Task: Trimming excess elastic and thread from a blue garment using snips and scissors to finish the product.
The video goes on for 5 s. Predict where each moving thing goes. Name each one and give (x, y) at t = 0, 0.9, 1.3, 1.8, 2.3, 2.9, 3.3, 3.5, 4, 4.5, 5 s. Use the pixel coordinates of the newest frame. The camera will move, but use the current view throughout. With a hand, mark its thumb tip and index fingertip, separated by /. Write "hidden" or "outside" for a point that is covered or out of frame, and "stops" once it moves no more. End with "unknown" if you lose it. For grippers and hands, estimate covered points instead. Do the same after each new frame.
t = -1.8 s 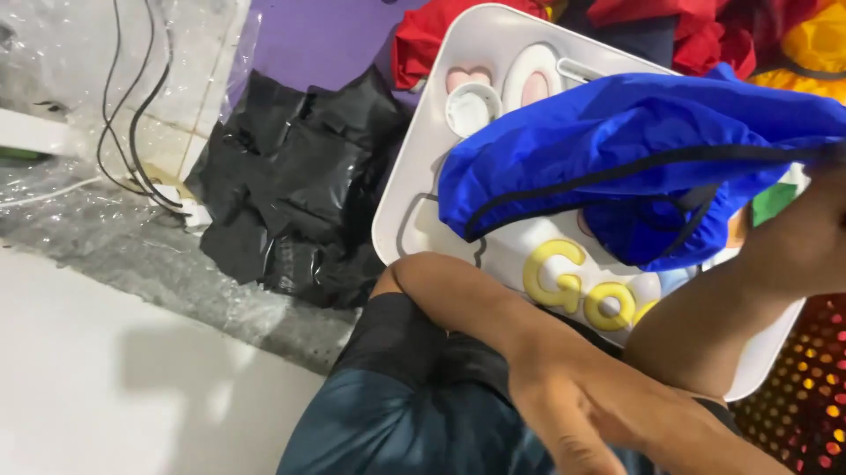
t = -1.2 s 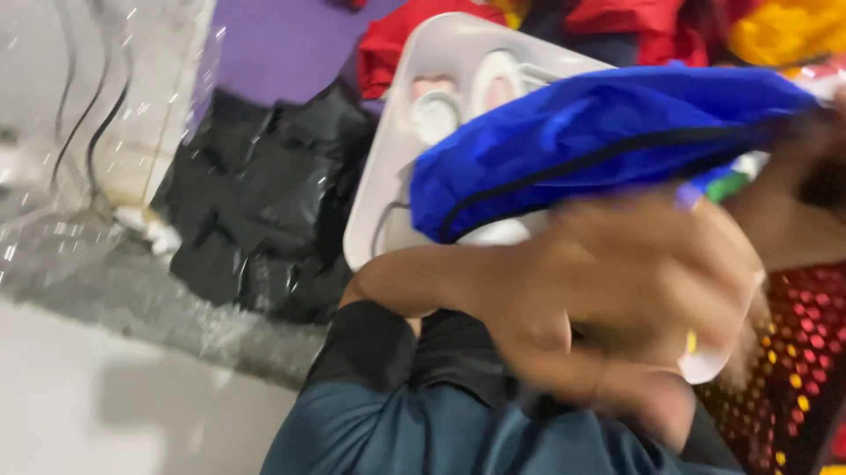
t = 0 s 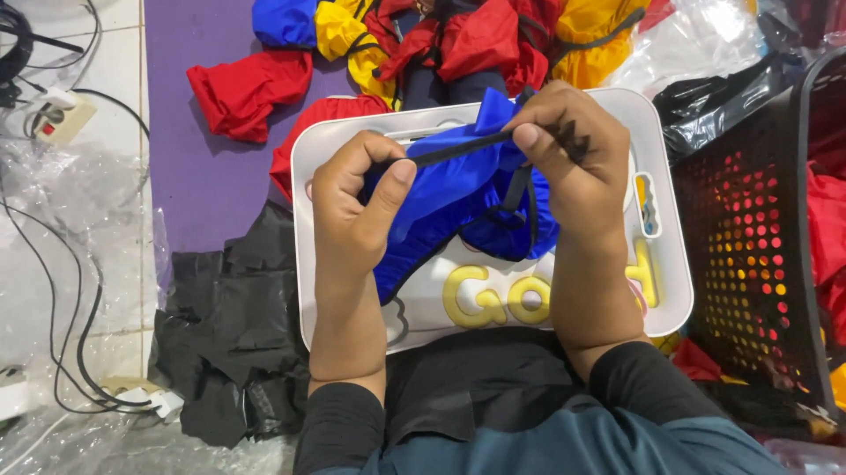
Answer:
blue garment with black elastic trim: (460, 194) (462, 195) (457, 199) (472, 176) (478, 181) (466, 182) (462, 184) (461, 178) (470, 184) (470, 190) (465, 193)
black thread snips: (568, 140) (572, 136) (535, 163) (550, 132) (563, 161) (545, 169) (525, 189) (516, 191) (552, 175) (577, 144) (563, 153)
left hand: (409, 170)/(406, 172) (414, 186)/(408, 171) (422, 167)/(420, 145) (428, 150)/(420, 178) (420, 165)/(430, 194) (432, 168)/(441, 174) (426, 163)/(433, 172) (410, 152)/(434, 188) (434, 176)/(435, 193) (416, 162)/(425, 170) (417, 171)/(422, 182)
right hand: (518, 135)/(514, 133) (520, 138)/(514, 140) (488, 148)/(488, 130) (525, 108)/(545, 101) (578, 121)/(556, 120) (530, 136)/(543, 133) (485, 151)/(508, 141) (499, 136)/(498, 145) (531, 134)/(545, 138) (528, 122)/(528, 121) (520, 130)/(523, 128)

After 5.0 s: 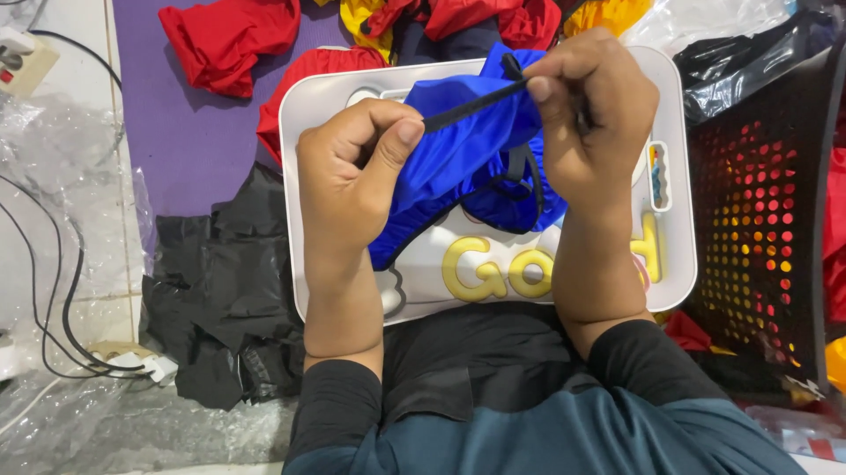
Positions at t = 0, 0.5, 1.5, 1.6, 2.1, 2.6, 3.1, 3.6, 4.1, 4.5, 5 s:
blue garment with black elastic trim: (469, 152) (466, 154) (478, 158) (478, 153) (484, 133) (489, 132) (490, 134) (465, 155) (444, 171) stops
black thread snips: (582, 106) (584, 106) (538, 96) (560, 88) (661, 76) (650, 86) (623, 80) (530, 90) (496, 117) (488, 116) (482, 117)
left hand: (415, 125)/(421, 138) (402, 126)/(411, 148) (465, 120)/(469, 124) (460, 115)/(465, 121) (415, 113)/(415, 146) (437, 130)/(429, 135) (490, 147)/(484, 119) (467, 148)/(458, 135) (432, 130)/(419, 113) (439, 137)/(426, 120) (439, 138)/(427, 121)
right hand: (533, 78)/(537, 76) (528, 89)/(532, 90) (477, 102)/(496, 87) (489, 94)/(524, 76) (580, 58)/(616, 44) (563, 75)/(595, 66) (547, 78)/(573, 68) (491, 101)/(494, 83) (480, 137)/(498, 87) (473, 136)/(485, 93) (469, 135)/(486, 100)

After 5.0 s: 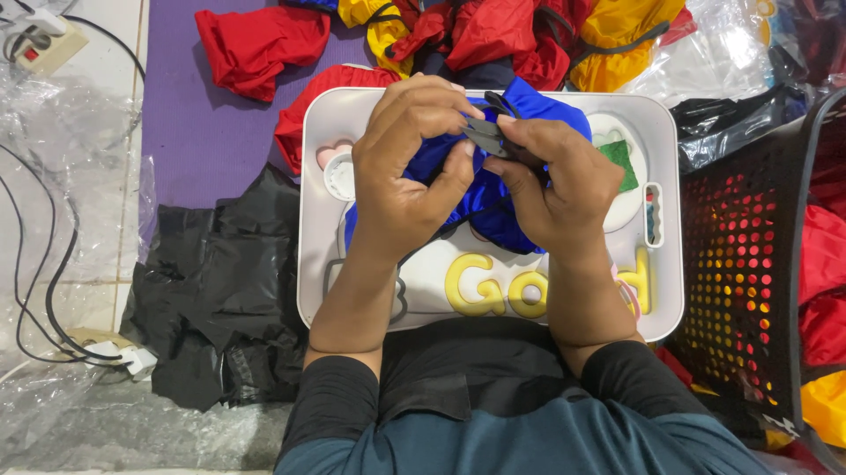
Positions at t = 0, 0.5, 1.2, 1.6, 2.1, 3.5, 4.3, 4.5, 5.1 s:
black thread snips: (502, 142) (520, 141) (503, 145) (518, 143) (504, 147) (506, 139) (527, 132) (505, 140) (586, 104)
left hand: (470, 153)/(465, 136) (472, 148)/(465, 135) (473, 156)/(467, 137) (472, 154)/(467, 136) (475, 156)/(469, 141) (463, 139)/(457, 121) (473, 144)/(467, 123) (476, 148)/(473, 126) (445, 119)/(447, 104)
right hand: (487, 158)/(508, 128) (498, 158)/(528, 119) (485, 156)/(509, 131) (498, 163)/(526, 122) (487, 158)/(509, 135) (495, 165)/(510, 117) (505, 153)/(530, 114) (492, 162)/(509, 119) (568, 128)/(595, 77)

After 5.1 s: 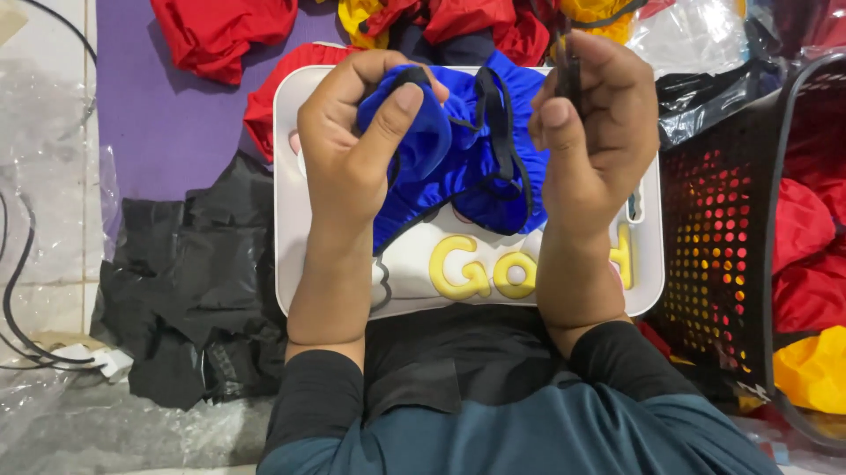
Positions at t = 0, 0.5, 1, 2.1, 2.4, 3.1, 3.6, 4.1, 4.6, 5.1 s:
blue garment with black elastic trim: (456, 152) (449, 155) (456, 156) (452, 167) (452, 170) (446, 170) (454, 156) (480, 151) (500, 150) (487, 147)
black thread snips: (567, 77) (531, 94) (514, 101) (469, 121) (465, 122) (475, 122) (548, 116) (532, 139) (554, 126) (569, 112)
left hand: (415, 96)/(417, 79) (403, 91)/(409, 72) (409, 95)/(417, 76) (430, 110)/(437, 98) (438, 115)/(441, 105) (437, 120)/(442, 107) (448, 123)/(443, 105) (484, 126)/(479, 121) (486, 122)/(488, 116) (470, 120)/(476, 107)
right hand: (549, 103)/(576, 46) (518, 117)/(540, 61) (497, 122)/(513, 67) (461, 147)/(469, 97) (463, 146)/(472, 99) (473, 141)/(487, 100) (512, 127)/(564, 89) (499, 110)/(494, 94) (516, 95)/(508, 91) (522, 97)/(544, 69)

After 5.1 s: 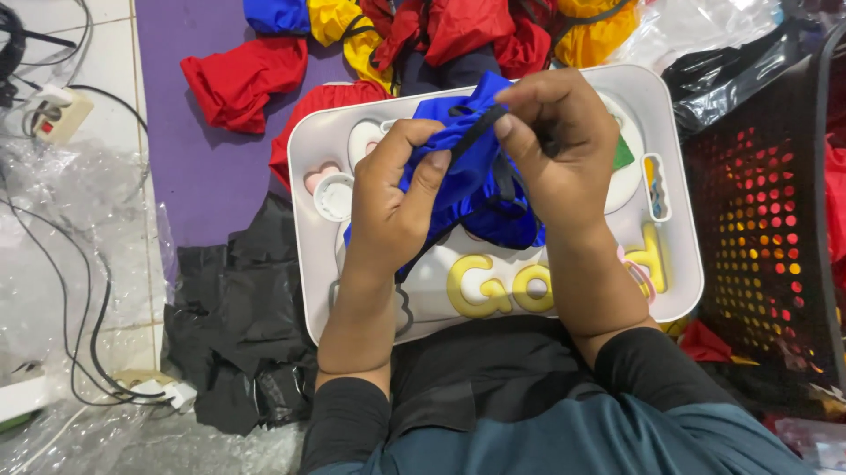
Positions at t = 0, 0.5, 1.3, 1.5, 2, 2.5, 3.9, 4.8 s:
blue garment with black elastic trim: (469, 178) (456, 171) (457, 172) (463, 168) (455, 188) (453, 186) (456, 190) (463, 191)
black thread snips: (547, 135) (541, 156) (541, 154) (530, 169) (527, 157) (502, 118) (494, 134) (480, 147)
left hand: (447, 157)/(453, 143) (407, 167)/(390, 161) (415, 179)/(390, 147) (481, 201)/(448, 117) (456, 153)/(447, 143) (424, 143)/(410, 131) (430, 150)/(417, 137) (434, 161)/(420, 138)
right hand: (500, 125)/(516, 98) (495, 134)/(501, 114) (491, 132)/(505, 125) (487, 148)/(493, 133) (474, 146)/(483, 132) (488, 146)/(499, 100) (496, 153)/(496, 113) (483, 167)/(481, 133)

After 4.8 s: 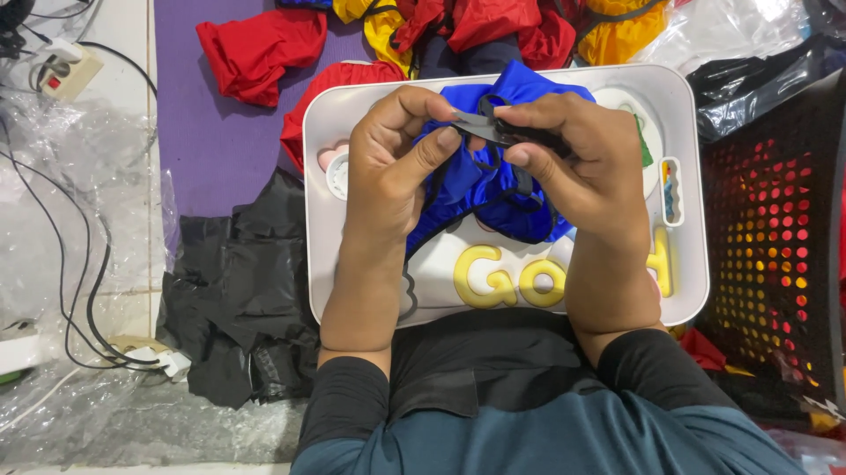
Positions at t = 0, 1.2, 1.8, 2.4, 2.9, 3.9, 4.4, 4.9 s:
black thread snips: (505, 132) (519, 126) (524, 121) (510, 130) (526, 122) (519, 119) (513, 125) (521, 131)
left hand: (460, 141)/(447, 118) (469, 146)/(447, 126) (468, 141)/(442, 124) (470, 144)/(445, 126) (470, 145)/(443, 126) (472, 148)/(446, 127) (473, 146)/(450, 126) (479, 136)/(447, 116)
right hand: (506, 153)/(507, 117) (514, 147)/(519, 114) (521, 141)/(529, 106) (500, 154)/(510, 111) (522, 143)/(532, 100) (509, 148)/(513, 102) (504, 145)/(506, 109) (499, 145)/(510, 111)

